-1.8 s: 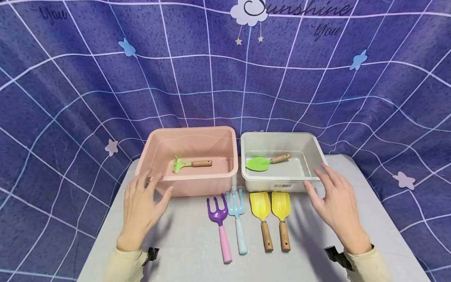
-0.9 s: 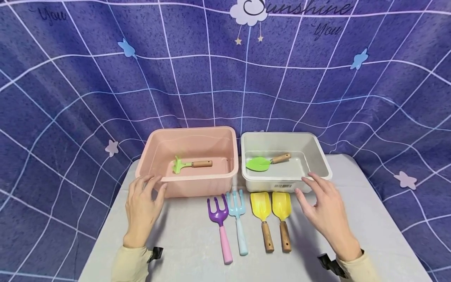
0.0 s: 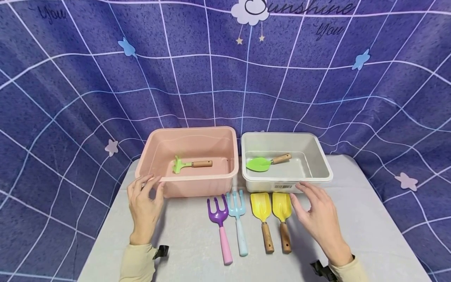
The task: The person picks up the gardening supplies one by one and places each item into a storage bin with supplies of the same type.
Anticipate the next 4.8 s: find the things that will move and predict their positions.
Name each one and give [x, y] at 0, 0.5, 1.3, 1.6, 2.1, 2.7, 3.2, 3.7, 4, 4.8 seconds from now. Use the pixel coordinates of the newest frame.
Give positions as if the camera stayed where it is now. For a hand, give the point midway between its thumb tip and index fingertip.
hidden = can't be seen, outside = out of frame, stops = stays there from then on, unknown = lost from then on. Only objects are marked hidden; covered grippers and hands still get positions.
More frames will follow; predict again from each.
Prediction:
right hand: [289, 191] [285, 196] [277, 202] [273, 204] [268, 207] [262, 212] [259, 216] [253, 221] [249, 225] [241, 231]

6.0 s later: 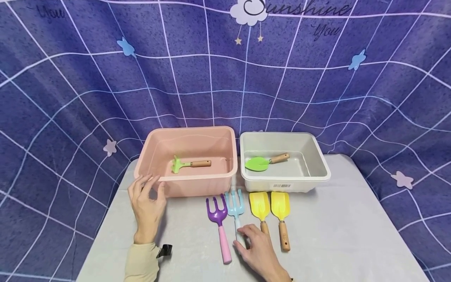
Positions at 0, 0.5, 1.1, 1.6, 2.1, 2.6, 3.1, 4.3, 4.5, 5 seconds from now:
light blue hand rake: [237, 221] [237, 221] [237, 221] [238, 221] [241, 218] [243, 214] [243, 212] [242, 211] [241, 213] [239, 216]
right hand: [231, 237] [229, 236] [230, 230] [235, 230] [240, 226] [243, 222] [243, 219] [243, 219] [243, 219] [240, 222]

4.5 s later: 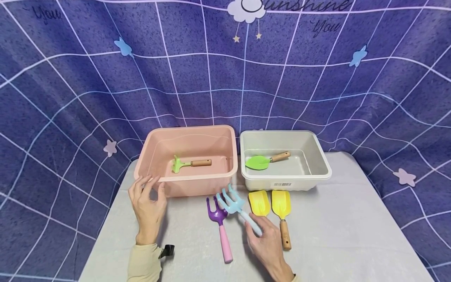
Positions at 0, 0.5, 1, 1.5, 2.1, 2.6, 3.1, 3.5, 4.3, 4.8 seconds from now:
light blue hand rake: [242, 212] [239, 215] [236, 217] [237, 216] [236, 217] [235, 218] [232, 218] [231, 215] [233, 211] [234, 208]
right hand: [243, 219] [241, 222] [239, 223] [240, 223] [239, 224] [237, 225] [235, 224] [234, 221] [236, 216] [237, 214]

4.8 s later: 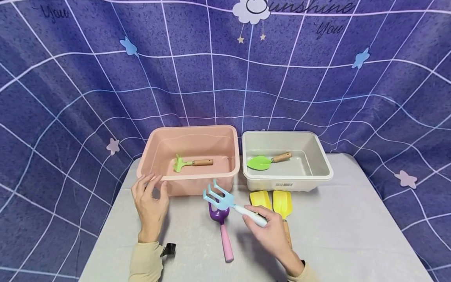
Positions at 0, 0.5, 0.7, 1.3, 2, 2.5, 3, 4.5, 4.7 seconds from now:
light blue hand rake: [236, 207] [237, 204] [237, 204] [238, 201] [238, 197] [236, 196] [236, 192] [232, 186] [231, 185]
right hand: [239, 213] [240, 210] [240, 209] [242, 207] [242, 204] [240, 202] [239, 199] [237, 190] [236, 189]

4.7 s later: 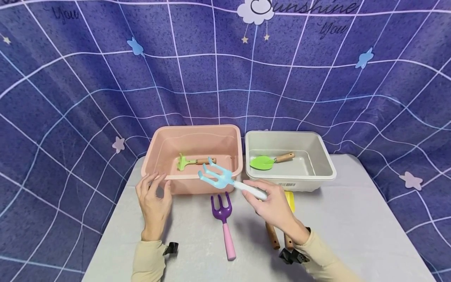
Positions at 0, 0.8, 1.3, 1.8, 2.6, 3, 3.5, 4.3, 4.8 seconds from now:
light blue hand rake: [234, 183] [234, 175] [234, 171] [231, 171] [228, 172] [228, 171] [226, 170] stops
right hand: [239, 188] [239, 181] [239, 176] [235, 176] [233, 176] [233, 175] [231, 174] [232, 170] [229, 170]

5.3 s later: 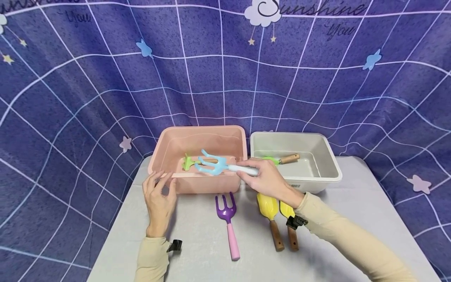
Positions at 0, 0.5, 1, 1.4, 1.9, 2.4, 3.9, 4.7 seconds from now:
light blue hand rake: [227, 167] [224, 161] [221, 158] [217, 156] [213, 154] [213, 150] [205, 149] [203, 148]
right hand: [232, 169] [229, 164] [226, 160] [223, 158] [219, 155] [219, 151] [209, 149] [207, 147]

